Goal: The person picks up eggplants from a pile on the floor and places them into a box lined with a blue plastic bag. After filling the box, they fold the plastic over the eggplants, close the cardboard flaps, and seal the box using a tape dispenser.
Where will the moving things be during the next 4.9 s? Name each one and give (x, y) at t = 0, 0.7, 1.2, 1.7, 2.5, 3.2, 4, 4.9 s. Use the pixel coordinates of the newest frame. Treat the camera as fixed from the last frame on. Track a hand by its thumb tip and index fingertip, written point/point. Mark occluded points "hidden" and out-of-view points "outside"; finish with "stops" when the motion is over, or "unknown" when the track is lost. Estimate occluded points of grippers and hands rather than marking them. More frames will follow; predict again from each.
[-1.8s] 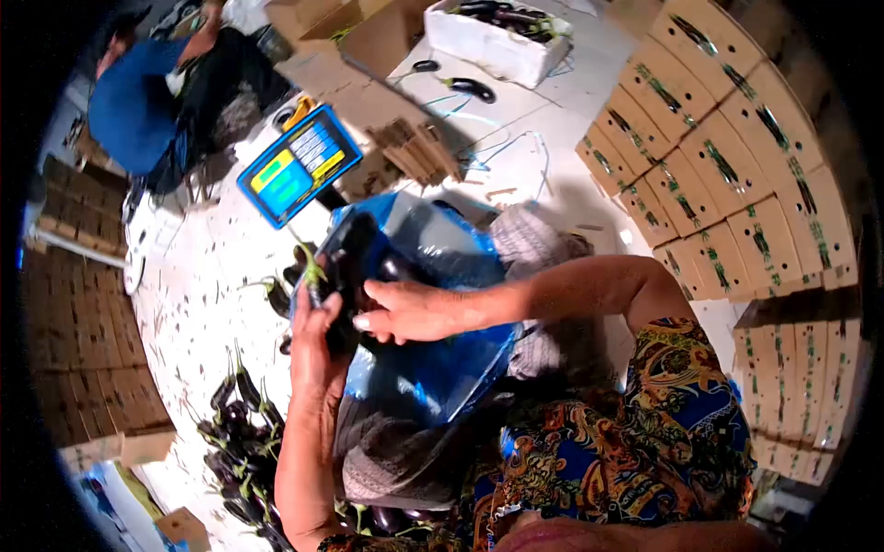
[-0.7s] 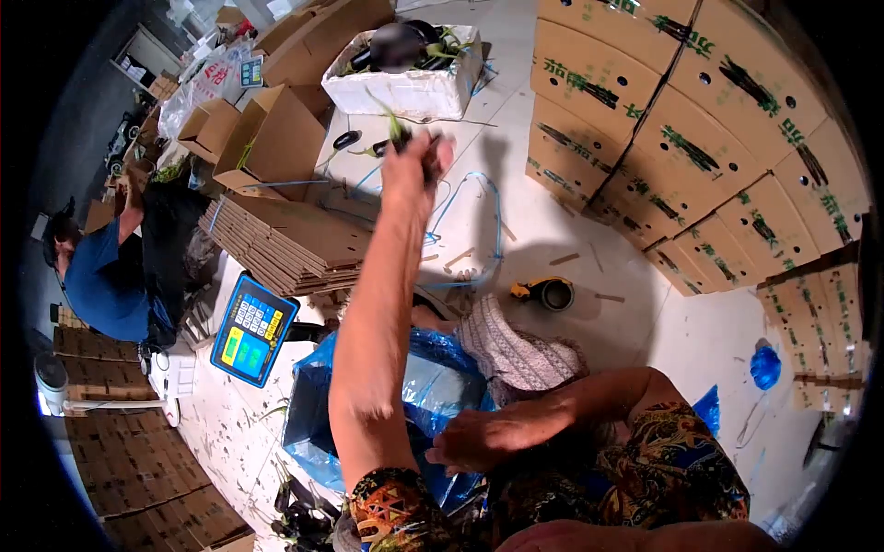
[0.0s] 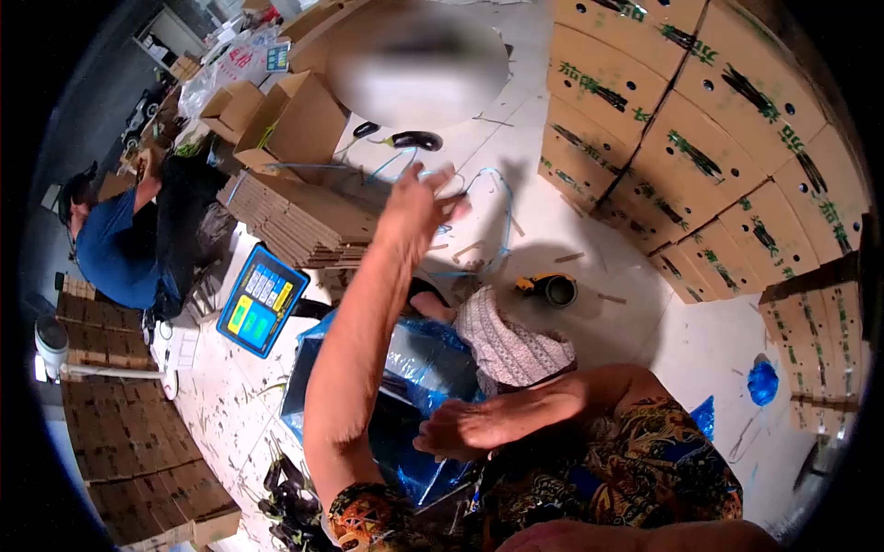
reddish-purple eggplant: hidden (341, 508) (341, 508) (341, 508) (331, 504) (323, 529) outside (375, 551)
left hand: (448, 166)/(438, 167) outside outside (360, 532)/(344, 529) (338, 515)/(325, 518) (328, 545)/(323, 543) outside (320, 502)/(312, 496)
right hand: (441, 453)/(434, 442) (472, 482)/(455, 483) (397, 484)/(390, 477) (408, 457)/(401, 449) (419, 451)/(412, 444) (411, 454)/(406, 448) (421, 451)/(417, 443) unknown

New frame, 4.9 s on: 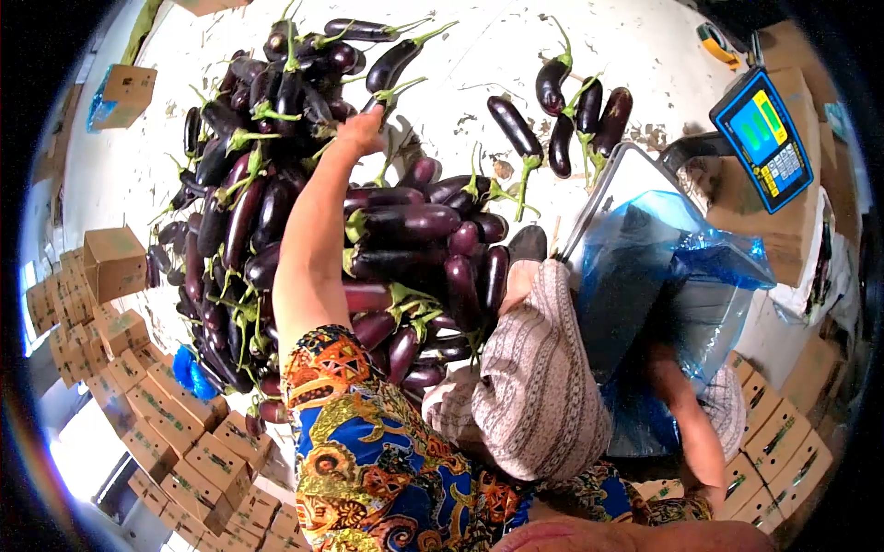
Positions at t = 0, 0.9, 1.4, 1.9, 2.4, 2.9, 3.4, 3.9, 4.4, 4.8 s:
short purple eggplant: (374, 106) (467, 51) (487, 37) stops
large dark eggplant: (316, 108) (307, 102) (311, 111) (480, 131) (480, 131) (466, 104) (612, 271) (667, 391) hidden hidden
left hand: (377, 140)/(378, 120) (328, 132)/(304, 120) (334, 142)/(309, 148) (409, 106)/(399, 94) (458, 94)/(437, 92) (474, 101)/(470, 105) (720, 348)/(766, 309) (646, 221)/(653, 188) (469, 211)/(473, 203) (450, 126)/(438, 115)

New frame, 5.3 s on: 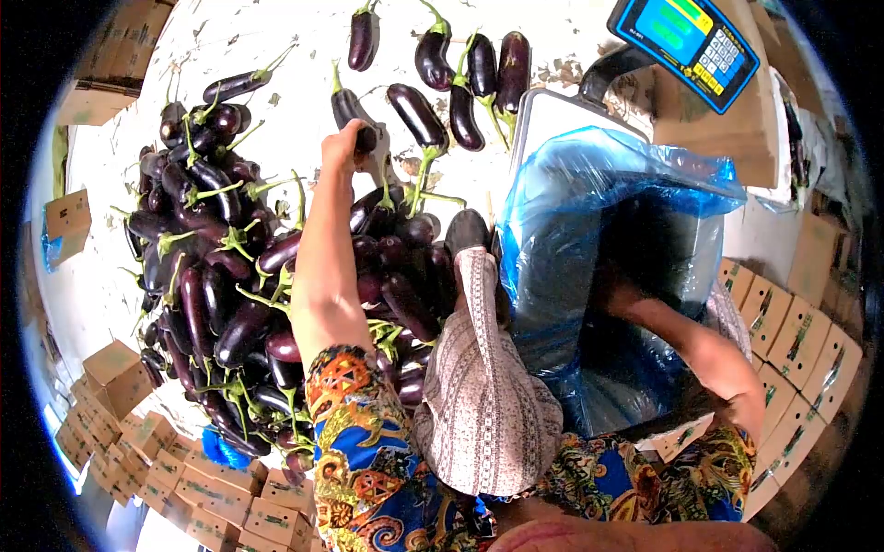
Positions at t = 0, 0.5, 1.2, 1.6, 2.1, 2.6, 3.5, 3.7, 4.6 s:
curved dark eggplant: (352, 119) (637, 274) (635, 328) hidden hidden hidden hidden hidden hidden
glossy dark purple eggplant: (416, 116) (416, 116) (423, 109) (417, 123) (451, 127) (704, 305) (613, 266) (557, 263) hidden
left hand: (361, 120)/(360, 132) (585, 295)/(609, 211) (422, 116)/(425, 112) (385, 153)/(427, 134) (406, 193)/(426, 146) (716, 295)/(707, 263) (579, 223)/(589, 203) (580, 225)/(589, 206) (569, 222)/(573, 198)
right hand: (576, 287)/(572, 275) (641, 284)/(649, 225) (631, 329)/(624, 297) (602, 287)/(605, 265) (595, 273)/(600, 244) (679, 337)/(699, 258) (606, 289)/(613, 251) (556, 277)/(568, 249) (561, 284)/(573, 274)

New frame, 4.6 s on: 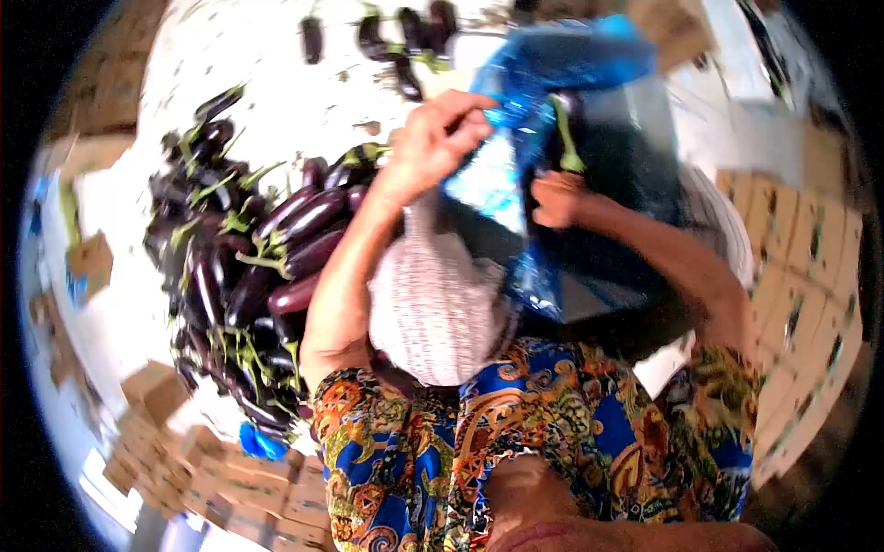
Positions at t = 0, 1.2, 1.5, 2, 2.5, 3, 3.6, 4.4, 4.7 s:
blackish eggplant: hidden (159, 265) (151, 261) (431, 84) (597, 139) (524, 144) hidden hidden hidden
purple eggplant: hidden (373, 243) (373, 243) (373, 243) (373, 243) (373, 243) (373, 243) (355, 227) (297, 273)
left hand: (489, 129)/(492, 109) (186, 231)/(186, 228) (162, 249)/(152, 233) (499, 293)/(542, 252) (339, 190)/(338, 168) (365, 242)/(365, 231) (290, 303)/(286, 294) (380, 238)/(360, 231) (305, 293)/(310, 258)
right hand: (538, 216)/(551, 205) (580, 227)/(576, 214) (496, 201)/(516, 219) (477, 62)/(429, 96) (622, 158)/(609, 126) (501, 144)/(511, 100) (536, 175)/(527, 141) (550, 239)/(541, 213) (567, 222)/(553, 194)

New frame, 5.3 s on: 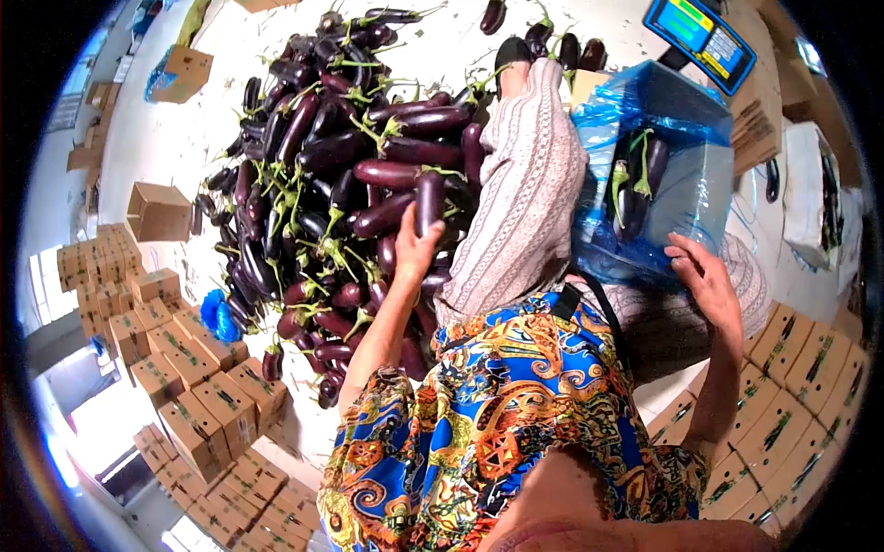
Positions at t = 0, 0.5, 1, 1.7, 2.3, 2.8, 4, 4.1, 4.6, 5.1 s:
purple eggplant: (430, 200) (477, 201) hidden hidden hidden hidden (474, 224) stops
dark long-stemmed eggplant: (465, 101) (465, 101) (463, 91) (461, 9) (733, 202) (661, 168) (669, 177) (670, 176) (667, 164) (667, 166)
deep purple long-stemmed eggplant: (498, 173) (498, 173) (498, 173) (498, 173) (498, 173) (498, 173) (498, 173) (498, 173) (519, 169) (465, 97)
left hand: (440, 225)/(418, 203) (464, 229)/(458, 198) (484, 98)/(479, 80) (424, 38)/(419, 21) (632, 263)/(654, 248) (598, 207)/(602, 194) (460, 185)/(461, 175) (489, 205)/(491, 196) (524, 193)/(521, 162) (438, 95)/(474, 89)
right hand: (678, 260)/(675, 238) (660, 227)/(659, 208) (653, 243)/(657, 225) (657, 195)/(643, 182) (749, 180)/(713, 181) (661, 147)/(678, 149) (663, 177)/(682, 184) (663, 178)/(682, 185) (659, 175)/(685, 184) (657, 178)/(676, 182)

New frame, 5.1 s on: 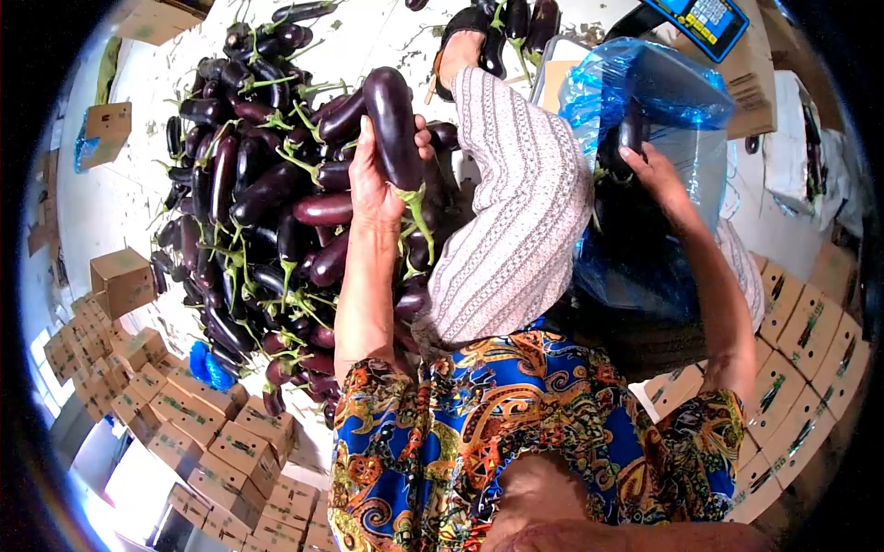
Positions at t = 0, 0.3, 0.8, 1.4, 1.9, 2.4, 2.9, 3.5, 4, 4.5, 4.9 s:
reddish-purple eggplant: (323, 208) (323, 208) (323, 208) (323, 208) (336, 192) (325, 146) (354, 121) (406, 185) (406, 185) (406, 185) hidden
deep purple long-stemmed eggplant: (392, 127) (381, 112) (405, 90) hidden hidden hidden hidden hidden hidden hidden hidden
plump dark eggplant: hidden hidden hidden hidden hidden hidden hidden (305, 211) (337, 200) (662, 129) (666, 147)
left hand: (360, 121)/(401, 100) (352, 110)/(388, 88) (399, 87)/(409, 87) (405, 144)/(406, 125) (426, 205)/(433, 186) (289, 143)/(310, 120) (350, 120)/(359, 120) (315, 223)/(289, 219) (327, 214)/(343, 194) (655, 198)/(619, 95) (471, 143)/(475, 122)
right hand: (623, 150)/(641, 145) (619, 161)/(638, 141) (630, 173)/(642, 154) (632, 178)/(635, 155) (637, 171)/(642, 152) (639, 176)/(644, 155) (625, 181)/(629, 160) (617, 186)/(618, 165) (630, 183)/(631, 163) (665, 136)/(626, 108) (660, 134)/(655, 127)

